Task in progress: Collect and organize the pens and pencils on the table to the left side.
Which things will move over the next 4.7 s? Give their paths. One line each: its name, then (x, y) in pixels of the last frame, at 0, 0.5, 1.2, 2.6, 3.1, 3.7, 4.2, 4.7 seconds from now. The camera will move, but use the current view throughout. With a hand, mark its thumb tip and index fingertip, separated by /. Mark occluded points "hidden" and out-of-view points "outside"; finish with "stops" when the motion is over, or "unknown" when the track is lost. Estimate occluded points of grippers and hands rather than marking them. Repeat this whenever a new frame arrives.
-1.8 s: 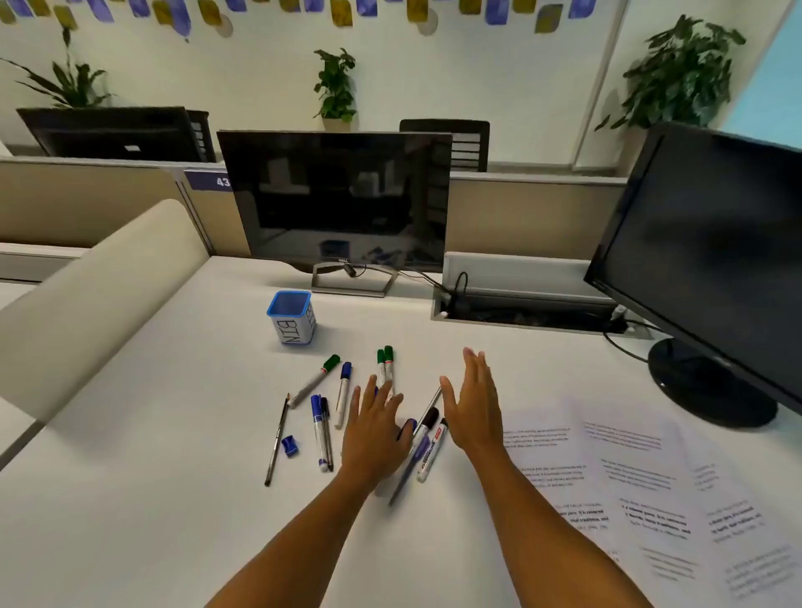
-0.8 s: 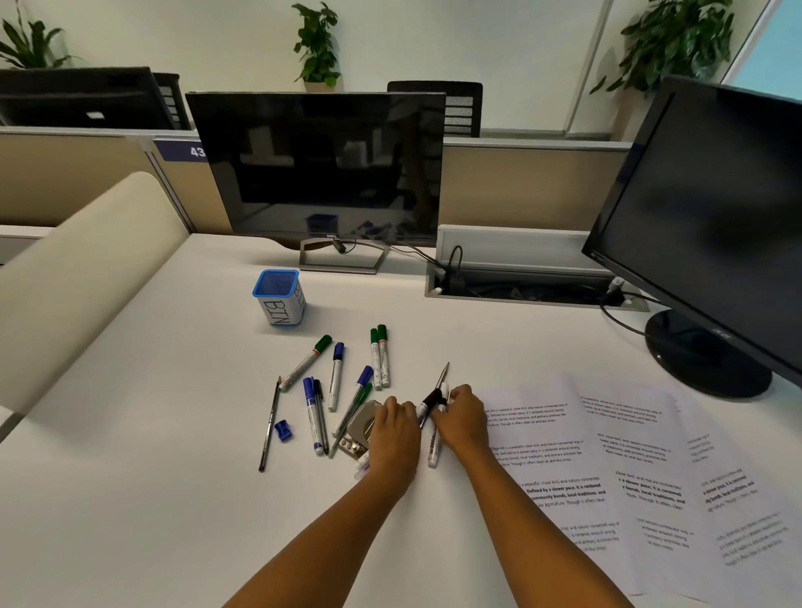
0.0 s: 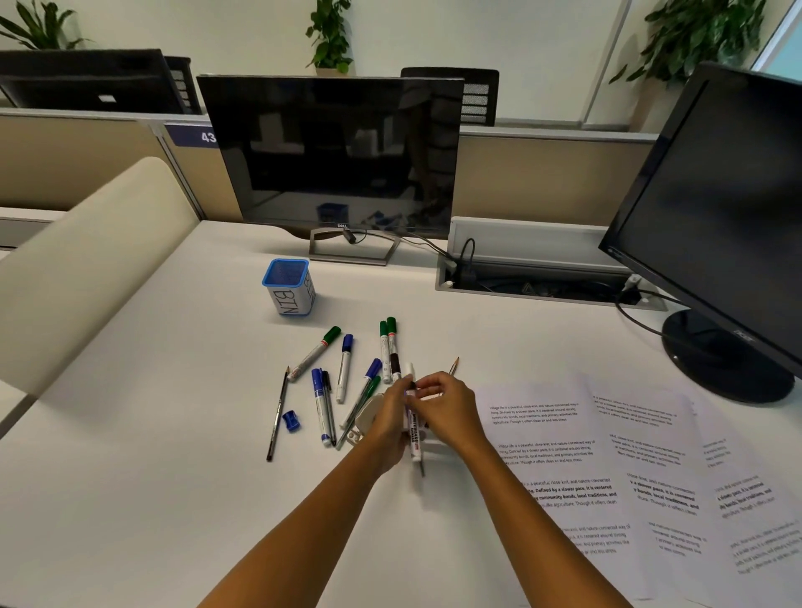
bunch of blue, black and white pens: (406, 404) (385, 397) (399, 383) (420, 420) (411, 409) (417, 406) (287, 381) (180, 359)
black and silver pencil: (449, 375) (439, 392) hidden hidden hidden hidden hidden hidden
left hand: (413, 382)/(432, 394) (406, 381)/(400, 390) (421, 369)/(411, 381) (442, 422)/(433, 404) (438, 396)/(427, 391) (435, 394)/(430, 398) (308, 369)/(294, 370) (196, 349)/(159, 356)
right hand: (406, 395)/(416, 385) (432, 392)/(449, 398) (408, 427)/(424, 403) unknown

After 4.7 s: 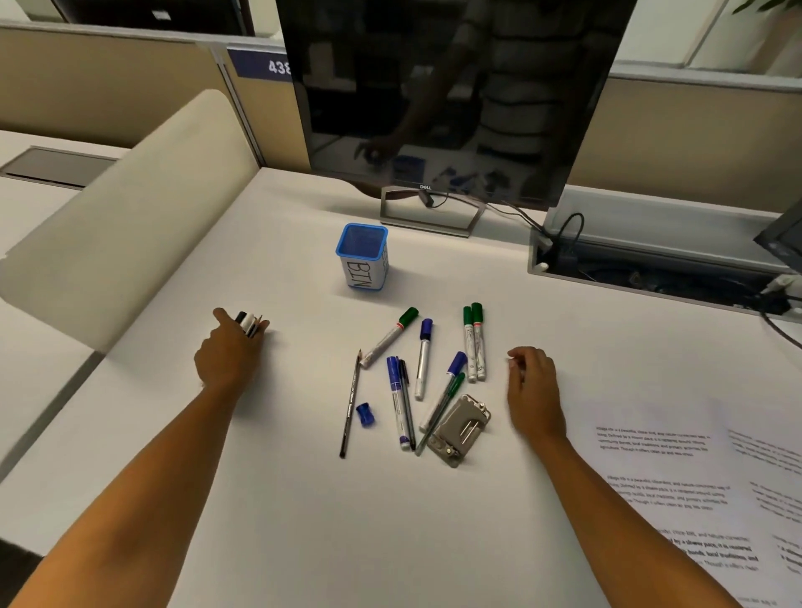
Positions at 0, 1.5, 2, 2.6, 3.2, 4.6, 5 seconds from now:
bunch of blue, black and white pens: (246, 330) (207, 330) stops
green-capped marker: (390, 337) (390, 337) (403, 319) (341, 350) (394, 361) (399, 345) (444, 318)
dark striped pencil: (351, 404) (351, 404) hidden hidden hidden (396, 390) (425, 363)
blue marker and black pen: (401, 402) (401, 402) (401, 402) (401, 402) (408, 400) (402, 368) (442, 338)
blue-capped marker: (424, 359) (424, 359) (424, 359) (424, 359) (424, 359) (424, 359) (461, 344)
left hand: (262, 320)/(224, 324) (351, 318)/(339, 311) (400, 320)/(398, 317) (344, 365)/(331, 357) (423, 374)/(387, 371) (403, 368)/(397, 368) (466, 350)/(442, 339)

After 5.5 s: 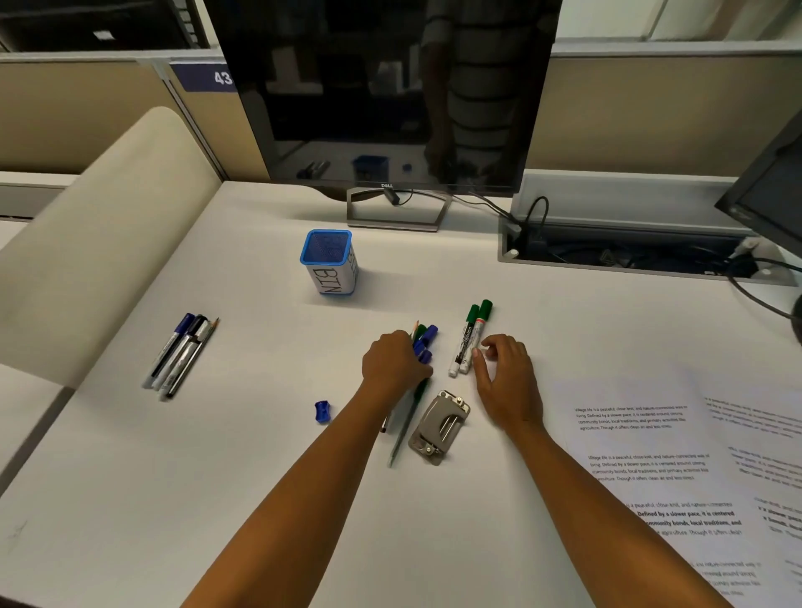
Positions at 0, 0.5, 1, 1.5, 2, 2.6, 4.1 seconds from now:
green-capped marker: (419, 333) (390, 332) (345, 359) (343, 363) (346, 336) (317, 375) (191, 359)
dark striped pencil: (400, 376) (384, 376) hidden hidden hidden hidden (214, 357)
blue marker and black pen: (420, 349) (394, 348) (354, 379) (351, 375) (350, 355) (329, 391) (197, 373)
blue-capped marker: (427, 337) (400, 317) (359, 341) (360, 355) (366, 333) (353, 358) (224, 360)
blue-capped marker: (422, 361) (400, 345) (363, 375) (366, 370) (363, 352) (349, 378) (206, 370)
left hand: (430, 365)/(406, 353) (406, 350)/(394, 350) (390, 354)/(376, 354) (386, 351)/(370, 362) (386, 346)/(371, 346) (386, 357)/(366, 382) (229, 365)/(186, 361)
right hand: (478, 352)/(483, 348) (479, 353)/(483, 351) (481, 359)/(479, 357) (479, 359)/(478, 357) (478, 358)/(476, 357) (426, 381)/(421, 378) (476, 363)/(487, 347)

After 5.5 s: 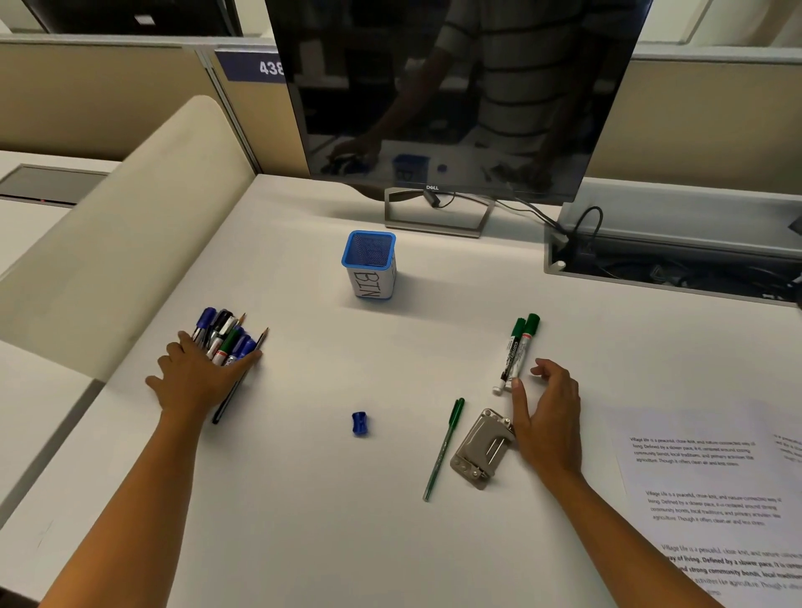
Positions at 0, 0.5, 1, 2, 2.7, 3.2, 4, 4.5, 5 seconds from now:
green-capped marker: (227, 346) (221, 361) stops
blue marker and black pen: (238, 350) (230, 372) stops
blue-capped marker: (246, 351) (235, 379) stops
pair of green-capped markers: (518, 352) (518, 352) (519, 345) (503, 367) (382, 398) (268, 406) (317, 392) (262, 369) (263, 366)
green pen: (445, 449) (445, 449) (445, 449) (448, 406) (385, 410) (267, 411) (314, 395) (263, 379) (262, 379)
left hand: (258, 352)/(187, 341) (263, 359)/(194, 325) (413, 401)/(400, 380) (448, 397)/(445, 403) (405, 392)/(423, 400) (286, 366)/(288, 399) (336, 370)/(334, 401) (275, 369)/(239, 362) (272, 378)/(228, 367)
right hand: (518, 382)/(534, 366) (518, 380)/(533, 365) (503, 342)/(539, 345) (487, 378)/(488, 374) (392, 432)/(387, 407) (368, 432)/(349, 403) (365, 418)/(367, 395) stops

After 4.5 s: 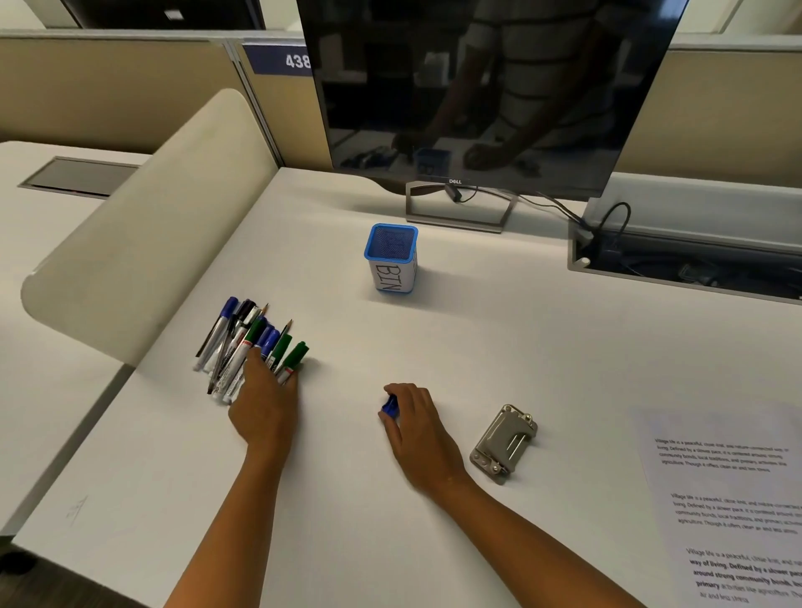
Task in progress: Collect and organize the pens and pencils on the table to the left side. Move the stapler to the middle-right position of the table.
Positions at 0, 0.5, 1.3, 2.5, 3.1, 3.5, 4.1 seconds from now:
pair of green-capped markers: (284, 359) (285, 356) (277, 373) stops
green pen: (286, 369) (285, 368) hidden (279, 392) stops
small blue sharpener: (390, 406) (391, 407) (390, 406) (232, 346) stops
left hand: (298, 359)/(263, 351) (295, 367)/(253, 355) (293, 364)/(245, 341) (241, 350)/(232, 338) (245, 349)/(231, 336) (340, 371)/(331, 352) (464, 423)/(452, 418)
right hand: (385, 410)/(387, 389) (384, 412)/(387, 389) (384, 412)/(386, 390) (382, 415)/(394, 379) (384, 413)/(392, 380) (387, 418)/(388, 396) (507, 421)/(500, 411)

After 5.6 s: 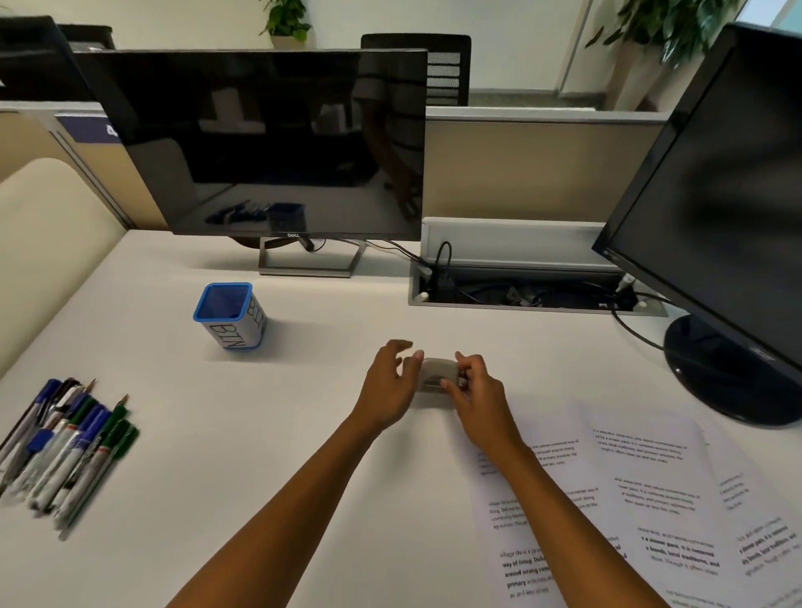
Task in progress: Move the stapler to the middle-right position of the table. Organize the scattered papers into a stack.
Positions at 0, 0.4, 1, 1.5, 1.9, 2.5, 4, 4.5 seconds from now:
grey metal stapler (hole punch): (437, 375) (486, 332) (487, 320) stops
printed paper sheet: (545, 527) (545, 527) (545, 527) (545, 527) (545, 527) (535, 560) (499, 527) (498, 525)
printed paper sheet: (664, 514) (664, 514) (664, 514) (664, 514) (664, 514) (664, 514) (628, 514) (646, 509)
left hand: (418, 353)/(413, 345) (433, 379)/(397, 341) (441, 392)/(400, 341) (435, 397)/(402, 351) (452, 437)/(416, 392) (507, 570)/(454, 445) (480, 521)/(475, 491) (478, 519)/(471, 489)
right hand: (447, 381)/(455, 367) (501, 336)/(510, 329) (498, 322)/(505, 311) (533, 346)/(540, 329) (544, 425)/(555, 403) (550, 548)/(622, 509) (652, 537)/(738, 536) (730, 522)/(745, 522)

